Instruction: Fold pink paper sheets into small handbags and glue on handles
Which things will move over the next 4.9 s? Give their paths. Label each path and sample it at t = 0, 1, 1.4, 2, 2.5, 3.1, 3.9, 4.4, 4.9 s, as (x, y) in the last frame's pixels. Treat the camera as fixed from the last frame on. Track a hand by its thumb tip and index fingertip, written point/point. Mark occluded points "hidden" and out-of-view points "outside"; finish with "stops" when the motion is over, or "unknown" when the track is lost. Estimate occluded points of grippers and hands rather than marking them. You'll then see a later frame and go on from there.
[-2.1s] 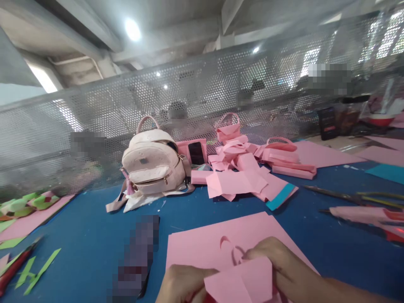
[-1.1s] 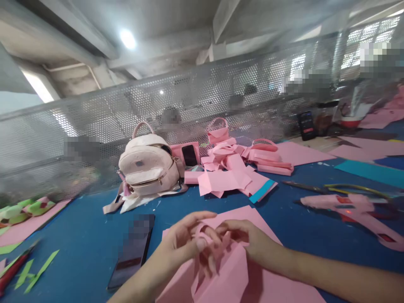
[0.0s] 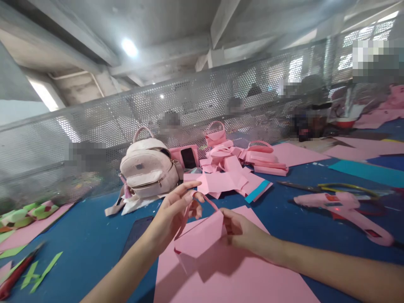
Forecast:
small pink paper handbag: (201, 234) (201, 237) (203, 235) (208, 235) (206, 236) (183, 193) (194, 205) (190, 210) (190, 210)
flat pink paper bag cutout: (221, 182) (221, 182) (221, 182) (221, 182) (221, 182) (221, 182) (221, 182) (226, 181) (242, 255)
left hand: (195, 193)/(201, 184) (201, 218)/(202, 211) (201, 230)/(192, 229) (210, 236)/(208, 219) (195, 199)/(194, 210) (181, 180)/(178, 174) (200, 198)/(207, 190) (219, 189)/(218, 169) (227, 272)/(237, 242)
right hand: (220, 244)/(212, 221) (217, 222)/(209, 220) (219, 220)/(213, 216) (218, 231)/(214, 225) (219, 226)/(216, 225) (225, 221)/(219, 210) (225, 232)/(220, 238) (228, 235)/(222, 243) (216, 220)/(212, 224)

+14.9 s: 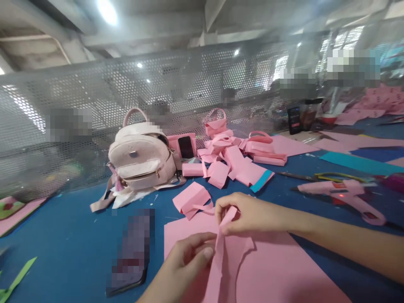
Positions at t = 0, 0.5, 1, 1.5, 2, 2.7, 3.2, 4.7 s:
flat pink paper bag cutout: (227, 257) (210, 253) (212, 259) (213, 258) (218, 250) (224, 260) (214, 262) (213, 214)
left hand: (214, 245)/(221, 239) (209, 240)/(206, 261) (208, 234)/(191, 258) (211, 238)/(192, 268) (209, 236)/(197, 262) (217, 244)/(198, 268) (209, 255)/(206, 276) (184, 212)/(176, 236)
right hand: (226, 230)/(222, 227) (202, 225)/(198, 219) (201, 242)/(200, 235) (200, 242)/(204, 239) (201, 215)/(216, 218) (211, 237)/(219, 243) (210, 252)/(211, 249) (222, 182)/(227, 185)

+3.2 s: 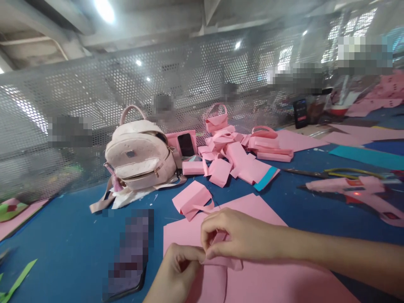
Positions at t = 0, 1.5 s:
flat pink paper bag cutout: (215, 269) (214, 217)
left hand: (210, 261)/(206, 285) (181, 215)/(174, 240)
right hand: (210, 258)/(211, 256) (223, 182)/(228, 185)

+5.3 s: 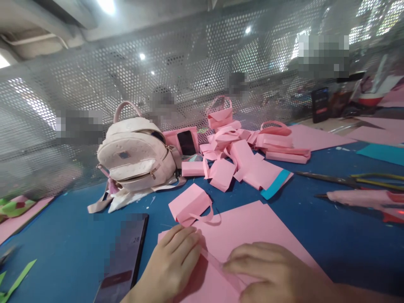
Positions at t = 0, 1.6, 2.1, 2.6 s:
flat pink paper bag cutout: (211, 271) (228, 297) (230, 295) outside
right hand: outside (240, 292)/(232, 291) (245, 289)/(231, 285) (244, 283)/(235, 284)

